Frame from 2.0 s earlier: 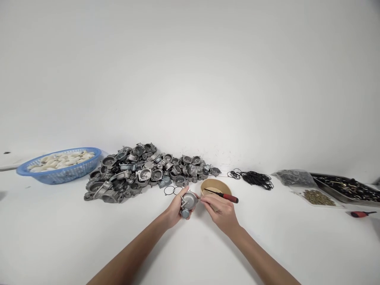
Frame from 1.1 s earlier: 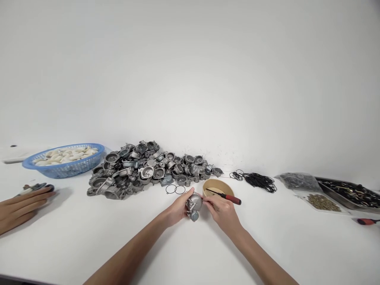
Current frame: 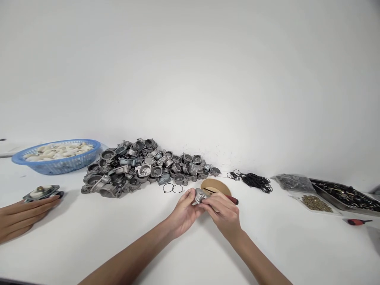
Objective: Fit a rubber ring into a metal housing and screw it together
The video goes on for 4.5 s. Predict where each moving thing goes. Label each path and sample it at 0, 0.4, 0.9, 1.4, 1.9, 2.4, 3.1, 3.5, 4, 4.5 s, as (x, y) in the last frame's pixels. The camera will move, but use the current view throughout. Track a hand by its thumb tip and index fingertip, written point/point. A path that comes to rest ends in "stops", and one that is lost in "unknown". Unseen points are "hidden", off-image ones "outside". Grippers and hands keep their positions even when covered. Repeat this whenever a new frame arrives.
gray metal bowl-shaped cover: (199, 197) (200, 195) (197, 194) (196, 192) (198, 191) (197, 197) (202, 198) (205, 197) (208, 194) (199, 209)
metal housing body with white float: (43, 194) (43, 194) (43, 194) (43, 194) (43, 194) (43, 194) (51, 200) (54, 193) (194, 212) (192, 219)
left hand: (195, 188)/(197, 192) (196, 190)/(193, 189) (198, 192)/(191, 191) (197, 191)/(189, 190) (197, 191)/(188, 189) (202, 202)/(196, 201) (65, 187)/(38, 180) (78, 188)/(62, 184) (195, 231)/(197, 203) (188, 232)/(201, 202)
right hand: (204, 201)/(202, 204) (206, 198)/(203, 202) (206, 195)/(205, 199) (203, 198)/(201, 195) (202, 201)/(201, 199) (200, 200)/(202, 185) (201, 207)/(204, 191) (203, 204)/(206, 188) (207, 203)/(207, 188) (201, 220)/(196, 204)

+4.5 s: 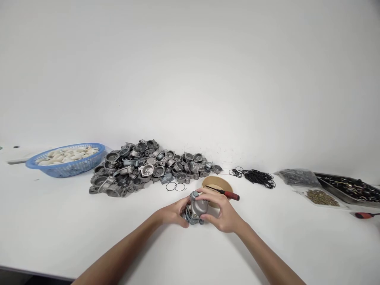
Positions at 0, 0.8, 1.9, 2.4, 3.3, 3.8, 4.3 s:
red-handled screwdriver: (226, 193) (226, 193) (227, 181) (230, 193) (227, 192) (223, 194) (221, 194)
left hand: (189, 228)/(202, 198) (189, 225)/(197, 193) (198, 224)/(196, 205) (197, 225)/(200, 204) (192, 218)/(198, 201) (193, 221)/(200, 204) (191, 219)/(198, 202)
right hand: (201, 216)/(196, 200) (197, 222)/(191, 205) (235, 183)/(233, 172) (239, 191)/(235, 182) (231, 183)/(230, 179) (225, 185)/(225, 180) (223, 190)/(222, 186)

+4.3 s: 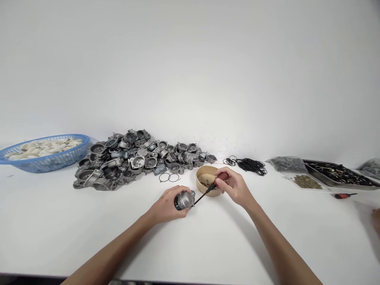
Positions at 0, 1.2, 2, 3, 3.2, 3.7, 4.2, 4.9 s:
metal housing body with white float: (178, 203) (179, 206) (175, 198) stops
left hand: (184, 209)/(191, 192) (185, 210)/(189, 194) (185, 212)/(182, 193) (182, 205)/(181, 191) (180, 203)/(178, 190) stops
right hand: (216, 179)/(215, 176) (218, 189)/(215, 190) (221, 181)/(220, 179) (216, 182)/(214, 182) (215, 184)/(213, 179) (215, 178)/(214, 180) (214, 178)/(214, 182) (212, 184)/(212, 179)

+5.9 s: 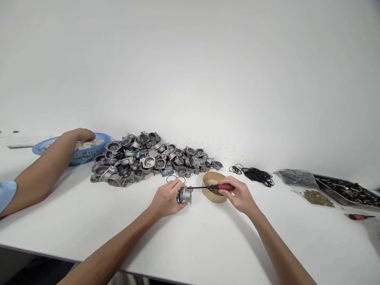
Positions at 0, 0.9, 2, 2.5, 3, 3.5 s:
gray metal bowl-shaped cover: (186, 195) (188, 196) (186, 194) (185, 191) (185, 191) (193, 200)
metal housing body with white float: (179, 196) (181, 196) (180, 196) (179, 193) (178, 192) (185, 201)
red-handled screwdriver: (216, 187) (217, 186) (214, 187) (214, 186) (224, 180) (225, 182)
left hand: (185, 201)/(185, 190) (185, 203)/(186, 191) (184, 199)/(185, 188) (183, 195)/(185, 184) (184, 198)/(182, 185) (192, 207)/(191, 194)
right hand: (221, 189)/(219, 185) (220, 188)/(219, 181) (218, 185)/(218, 186) (218, 182)/(218, 189) (227, 183)/(225, 181) (211, 190)/(209, 183)

